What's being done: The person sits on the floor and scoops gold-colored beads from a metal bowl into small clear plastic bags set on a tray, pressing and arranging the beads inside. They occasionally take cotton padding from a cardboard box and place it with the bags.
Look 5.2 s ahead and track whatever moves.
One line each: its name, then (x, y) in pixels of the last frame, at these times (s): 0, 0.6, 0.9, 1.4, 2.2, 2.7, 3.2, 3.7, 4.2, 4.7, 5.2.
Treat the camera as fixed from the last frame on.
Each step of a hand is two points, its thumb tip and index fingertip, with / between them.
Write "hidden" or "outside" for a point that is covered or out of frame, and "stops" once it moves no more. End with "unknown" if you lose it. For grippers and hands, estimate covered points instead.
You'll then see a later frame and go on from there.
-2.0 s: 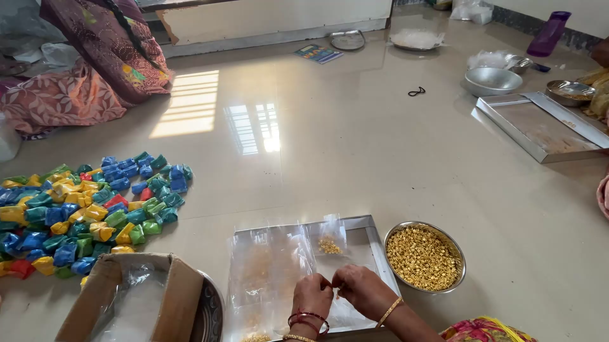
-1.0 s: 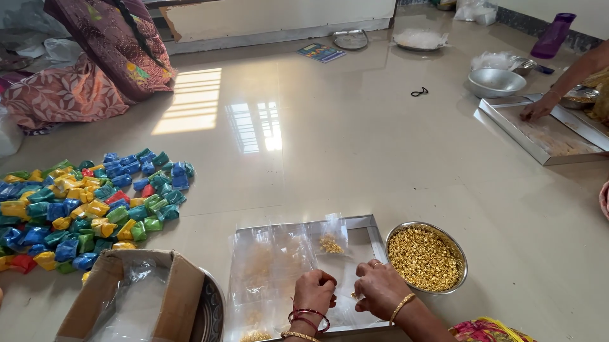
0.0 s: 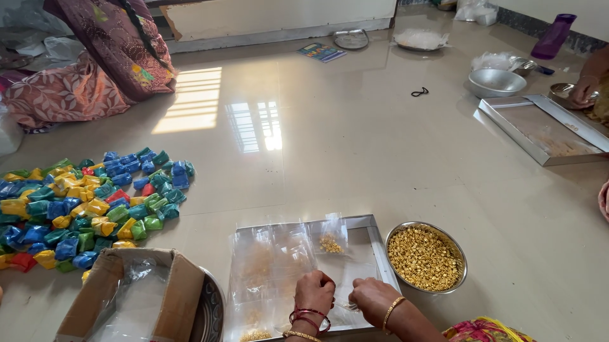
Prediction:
small clear plastic bag: (344, 298) (340, 291) (345, 246) (327, 242) stops
small clear plastic bag: hidden hidden hidden hidden hidden (359, 283) (350, 281) (345, 276) (342, 281) (337, 284) (335, 289)
left hand: (330, 283)/(332, 286) (321, 276)/(324, 278) (317, 266)/(314, 269) (317, 266)/(313, 267) (318, 270)/(315, 271) (329, 268)/(323, 273) (344, 280)/(341, 285) (341, 278)/(335, 287) (333, 267)/(323, 268) (330, 277)/(333, 271) (325, 275)/(325, 275)
right hand: (362, 304)/(358, 307) (349, 293)/(348, 274) (362, 245)/(362, 247) (337, 240)/(340, 220) (363, 288)/(367, 284) (367, 267)/(371, 268) (359, 276)/(361, 269) (356, 270)/(359, 265) (351, 281)/(353, 280) (341, 290)/(344, 287) (410, 247)/(412, 242)

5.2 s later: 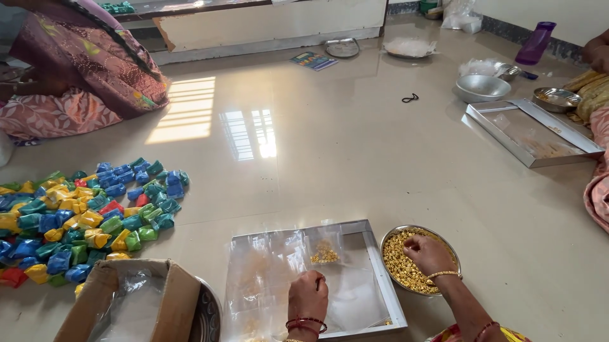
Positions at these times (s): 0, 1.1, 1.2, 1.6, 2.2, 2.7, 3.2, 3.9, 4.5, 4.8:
small clear plastic bag: (331, 294) (331, 293) (331, 293) (332, 294) (338, 297) (336, 301) (331, 295) (321, 247) stops
left hand: (321, 279)/(321, 279) (319, 281)/(319, 281) (319, 281)/(319, 281) (319, 282)/(320, 282) (322, 285)/(322, 288) (324, 285)/(325, 287) (318, 282)/(320, 285) (312, 270)/(310, 273) stops
right hand: (404, 249)/(406, 244) (420, 245)/(417, 248) (418, 248)/(415, 249) (418, 248)/(415, 252) (358, 269)/(354, 266) (342, 290)/(340, 289) (340, 297)/(343, 285) (333, 242)/(332, 228) (368, 275)/(369, 270) (367, 273)/(368, 269)

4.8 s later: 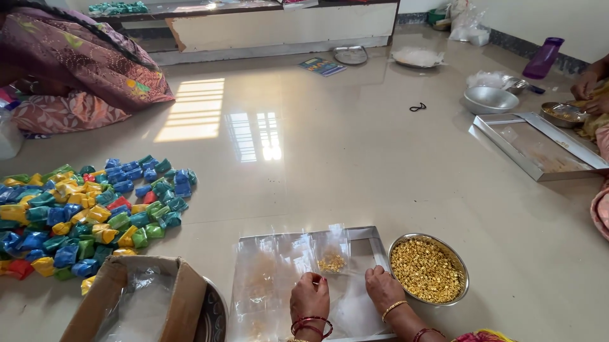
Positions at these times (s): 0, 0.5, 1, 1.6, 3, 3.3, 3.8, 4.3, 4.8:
small clear plastic bag: hidden hidden (358, 307) (355, 293) (345, 289) (345, 290) (343, 294) (347, 301) (339, 299)
left hand: (323, 279)/(320, 282) (322, 279)/(319, 282) (322, 282)/(319, 285) (345, 291)/(331, 290) (348, 298)/(336, 302) (348, 296)/(336, 303) (353, 305)/(336, 309) (341, 289)/(335, 295) (329, 286)/(328, 280)
right hand: (375, 281)/(376, 276) (407, 257)/(409, 249) (369, 309)/(368, 293) (367, 284)/(366, 281) (355, 280)/(352, 270) (353, 286)/(353, 274) (346, 295)/(346, 280) (355, 295)/(360, 293) (339, 305)/(338, 295)

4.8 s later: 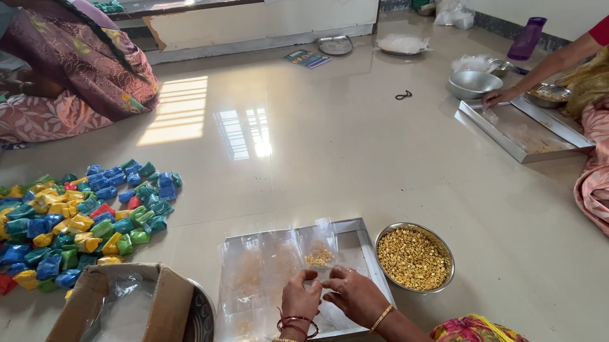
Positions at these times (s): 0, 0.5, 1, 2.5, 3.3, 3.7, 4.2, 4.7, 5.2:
small clear plastic bag: (326, 293) (323, 295) (326, 296) (331, 306) (330, 302) (337, 281) (317, 250) stops
left hand: (317, 280)/(316, 274) (310, 278)/(310, 280) (312, 283)/(313, 283) (320, 296)/(322, 296) (316, 289)/(316, 291) (310, 270)/(309, 277) (312, 275)/(309, 279) stops
right hand: (326, 299)/(325, 289) (375, 249)/(375, 250) (405, 267)/(411, 257) (329, 298)/(323, 293) (331, 290)/(331, 283) (346, 278)/(346, 275) (325, 246)/(329, 239) (346, 284)/(347, 275) (356, 291)/(361, 289)

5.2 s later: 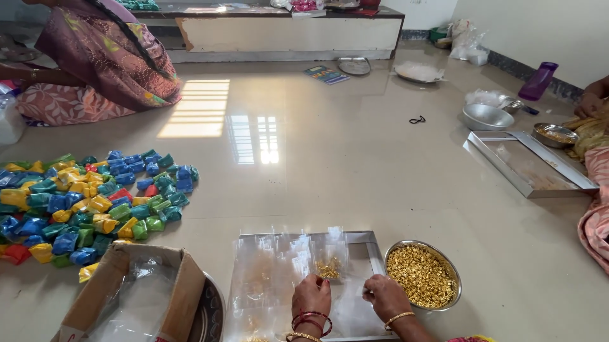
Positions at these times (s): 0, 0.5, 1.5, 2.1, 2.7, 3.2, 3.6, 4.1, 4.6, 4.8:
small clear plastic bag: (358, 299) (358, 297) (352, 292) (343, 296) (343, 295) (344, 299) (344, 300) (345, 302) (346, 308) (348, 309)
left hand: (326, 281)/(322, 286) (356, 298)/(354, 301) (343, 288)/(339, 289) (334, 287)/(339, 284) (331, 282)/(330, 282) (330, 284)/(330, 284) (329, 285)/(330, 286) (330, 289)/(332, 292) (336, 293)/(338, 298) (336, 292)/(338, 299)
right hand: (365, 298)/(369, 297) (362, 295)/(363, 289) (357, 289)/(357, 288) (346, 300)/(342, 294) (415, 256)/(414, 252) (408, 276)/(410, 270) (426, 259)/(418, 266) (393, 265)/(389, 263) (342, 294)/(345, 292) (356, 299)/(354, 299)

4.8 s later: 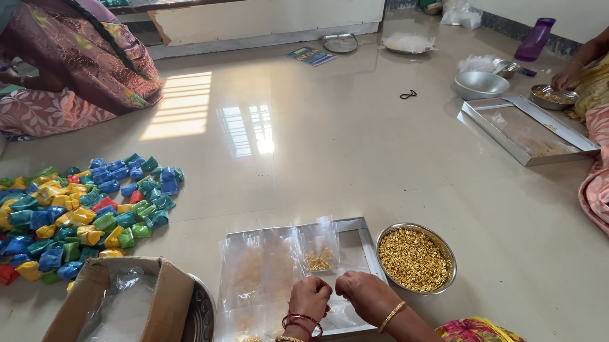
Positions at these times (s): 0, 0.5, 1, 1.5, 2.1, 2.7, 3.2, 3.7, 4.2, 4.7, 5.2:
small clear plastic bag: (337, 304) (333, 299) (337, 270) (320, 252) stops
small clear plastic bag: hidden hidden hidden hidden hidden (356, 285) (343, 290) (333, 285) (330, 284) (326, 292) (324, 293)
left hand: (326, 286)/(330, 292) (318, 282)/(318, 284) (308, 264)/(304, 269) (308, 268)/(304, 270) (310, 272)/(307, 273) (312, 273)/(309, 276) (336, 277)/(329, 276) (319, 275)/(319, 277) (316, 274)/(315, 277) (318, 276)/(323, 273) (307, 272)/(308, 275)
right hand: (346, 292)/(344, 293) (337, 289)/(338, 276) (348, 270)/(349, 270) (334, 258)/(336, 244) (356, 293)/(360, 282) (362, 276)/(368, 269) (348, 279)/(349, 276) (344, 279)/(347, 272) (344, 275)/(341, 266) (336, 285)/(326, 281) (325, 300)/(337, 297)

